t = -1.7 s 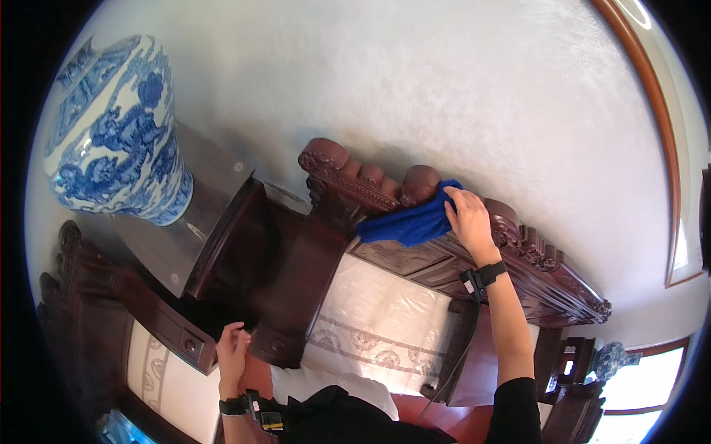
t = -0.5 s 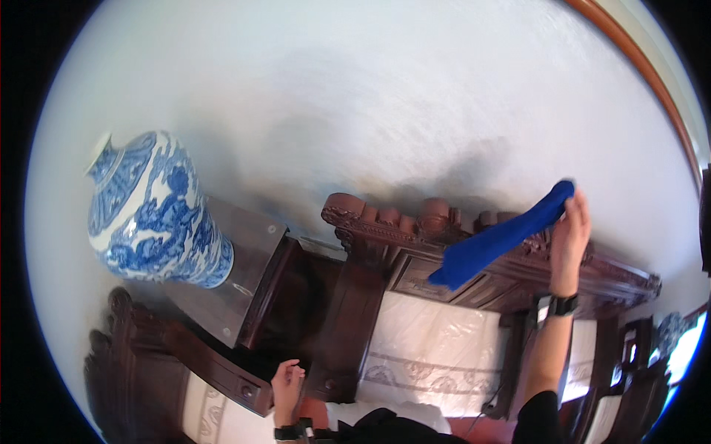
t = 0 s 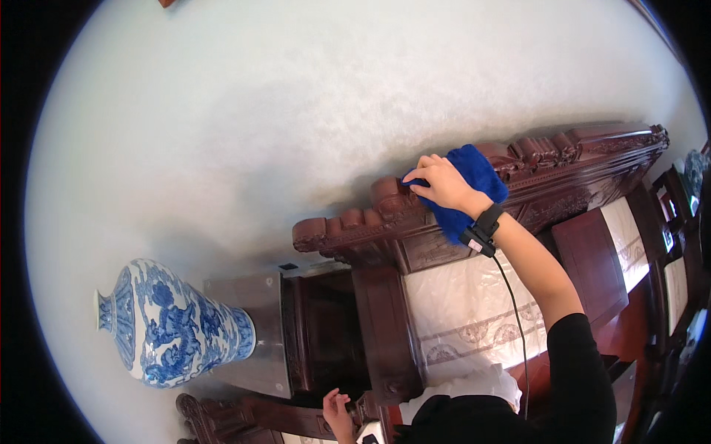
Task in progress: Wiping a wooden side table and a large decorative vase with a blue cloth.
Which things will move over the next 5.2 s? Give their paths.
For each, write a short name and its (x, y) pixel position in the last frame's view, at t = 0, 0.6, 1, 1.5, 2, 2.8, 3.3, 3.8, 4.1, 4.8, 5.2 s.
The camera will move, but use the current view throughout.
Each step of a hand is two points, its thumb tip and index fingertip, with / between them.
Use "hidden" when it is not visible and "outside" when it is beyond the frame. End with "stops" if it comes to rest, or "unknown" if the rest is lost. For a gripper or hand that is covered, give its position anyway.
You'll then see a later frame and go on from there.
blue cloth: (472, 182) (433, 203) (422, 215) (421, 210) (386, 222) (382, 209) (407, 228) (463, 211) (400, 234) (489, 223) (414, 315)
left hand: (338, 393)/(338, 388) (345, 386)/(344, 381) (340, 381)/(339, 377) (345, 380)/(344, 375) (346, 385)/(345, 381) (337, 403)/(335, 397) (336, 408)/(333, 403) (339, 392)/(337, 386) (341, 394)/(339, 388) (348, 368)/(347, 362) (381, 349)/(360, 326)
right hand: (415, 184)/(410, 178) (420, 202)/(414, 200) (414, 171)/(410, 163) (415, 184)/(411, 178) (372, 196)/(370, 182) (378, 224)/(376, 218) (427, 224)/(418, 221) (449, 223)/(449, 220) (412, 233)/(406, 229) (491, 208)/(488, 206) (440, 266)/(434, 272)

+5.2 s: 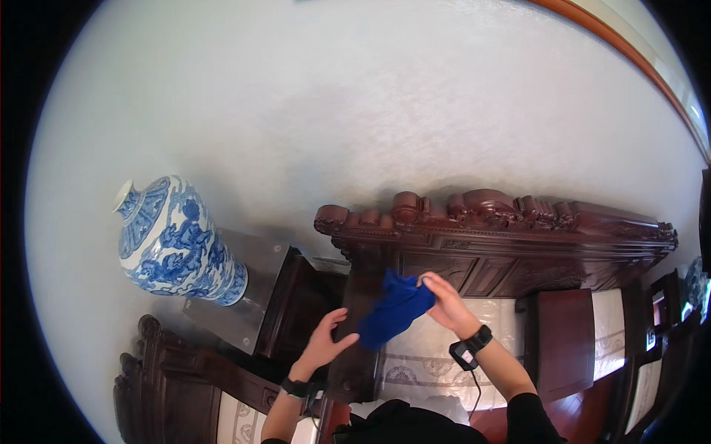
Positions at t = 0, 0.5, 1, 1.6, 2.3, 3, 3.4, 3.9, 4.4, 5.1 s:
blue cloth: (394, 310) (361, 330) (356, 328) (383, 227) (385, 239) (379, 231) (374, 234) (370, 230) (367, 239) (374, 258)
left hand: (355, 335)/(344, 309) (358, 333)/(351, 314) (354, 332)/(347, 313) (293, 354)/(295, 351) (287, 361)/(292, 360) (288, 358)/(292, 358) (289, 356)/(293, 356) (287, 364)/(290, 363) (283, 366)/(287, 366) (283, 376)/(285, 375)
right hand: (429, 276)/(422, 280) (389, 307)/(374, 308) (364, 311)/(361, 295) (380, 231)/(384, 208) (391, 228)/(394, 211) (366, 229)/(373, 209) (368, 239)/(363, 221) (357, 242)/(351, 226) (358, 234)/(358, 212) (373, 261)/(357, 250)

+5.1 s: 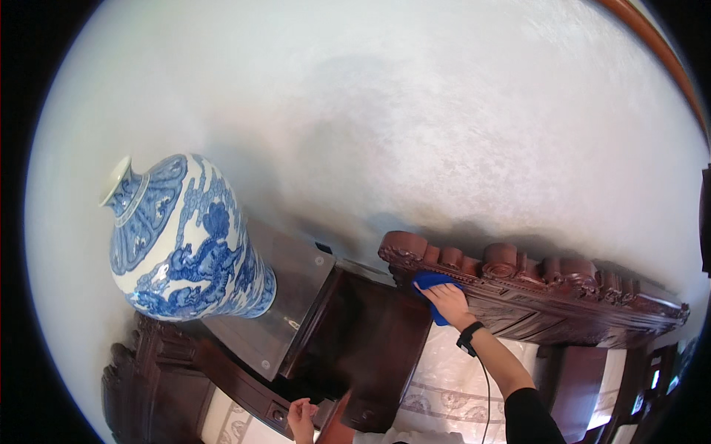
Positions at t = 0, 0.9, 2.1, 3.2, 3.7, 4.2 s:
blue cloth: (437, 292) (423, 273) (403, 266) (424, 293) (417, 299) (440, 303)
left hand: (306, 403)/(308, 400) (308, 402)/(310, 400) (301, 413)/(305, 412) (303, 407)/(304, 405) (292, 420)/(296, 421) (288, 420)/(287, 418)
right hand: (434, 295)/(420, 280) (431, 255)/(432, 232) (391, 281)/(391, 274) (426, 290)/(417, 280) (402, 293)/(400, 281) (436, 300)/(428, 290)

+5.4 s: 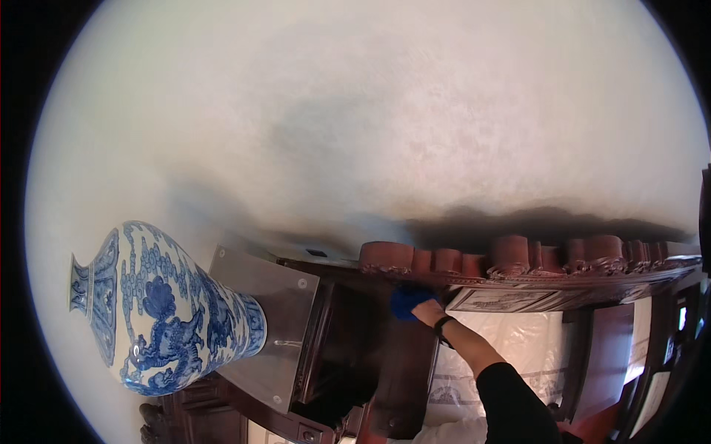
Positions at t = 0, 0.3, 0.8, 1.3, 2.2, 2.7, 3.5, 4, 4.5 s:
blue cloth: (409, 301) (433, 310) (493, 354) (477, 411) (566, 305) (519, 294) (465, 319) (472, 320) (526, 306)
left hand: outside (306, 440)/(308, 437) (276, 412)/(275, 408) (472, 416)/(465, 388) (375, 406)/(374, 401) (382, 398)/(380, 397) (373, 425)/(370, 423) (364, 429)/(366, 426) (376, 413)/(375, 411)
right hand: (407, 300)/(401, 292) (445, 319)/(435, 315) (504, 342)/(500, 327) (501, 401)/(493, 385) (559, 311)/(570, 300) (493, 301)/(504, 296) (454, 324)/(450, 319) (467, 327)/(466, 323) (525, 317)/(526, 309)

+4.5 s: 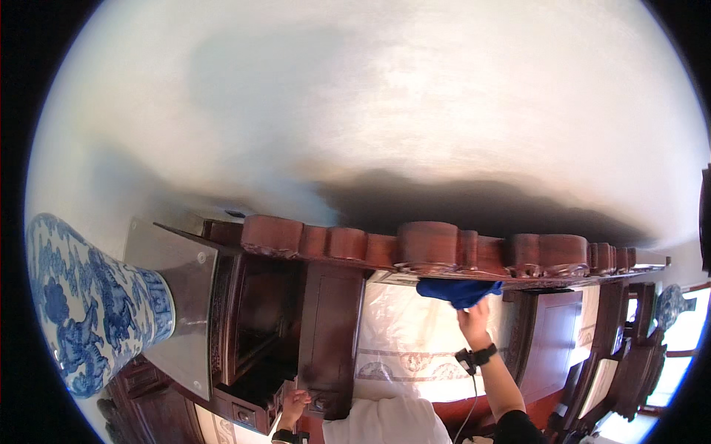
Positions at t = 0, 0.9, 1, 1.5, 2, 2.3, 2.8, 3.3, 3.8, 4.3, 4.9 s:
blue cloth: (459, 291) (425, 301) (422, 302) (481, 298) (478, 299) (476, 299) (473, 300) (454, 284) (616, 292) (546, 250) (576, 252)
left hand: (305, 392)/(304, 389) (279, 402)/(290, 398) (284, 399)/(289, 397) (297, 394)/(296, 392) (278, 404)/(284, 403) (269, 410)/(277, 408) (286, 405)/(285, 397) (294, 399)/(293, 400) (289, 417)/(292, 413) stops
right hand: (457, 302)/(458, 295) (423, 300)/(420, 292) (437, 302)/(433, 295) (483, 300)/(496, 290) (438, 303)/(441, 298) (427, 300)/(430, 297) (490, 294)/(492, 288) (468, 274)/(476, 268) (614, 279)/(624, 271) (490, 243)/(505, 223) (568, 239)/(582, 226)

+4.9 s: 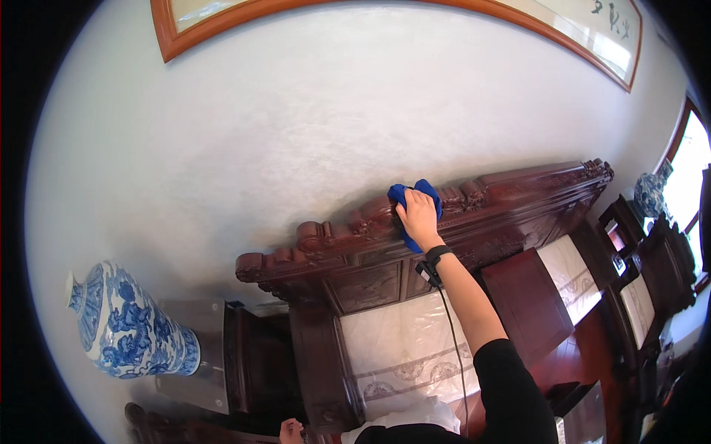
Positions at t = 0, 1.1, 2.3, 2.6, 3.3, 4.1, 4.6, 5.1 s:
blue cloth: (413, 206) (527, 275) (473, 222) (479, 234) (476, 225) (470, 224) (496, 232) (495, 206)
left hand: (295, 426)/(297, 424) (285, 350)/(286, 348) (344, 400)/(345, 400) (335, 399)/(336, 398) (334, 386)/(334, 387) (335, 379)/(336, 380) (333, 375)/(333, 376) (334, 382)/(335, 382)
right hand: (399, 202)/(406, 191) (535, 244)/(533, 236) (469, 190)/(476, 179) (483, 203)/(485, 194) (479, 191)/(479, 178) (477, 192)/(478, 179) (509, 211)/(501, 201) (505, 188)/(500, 181)

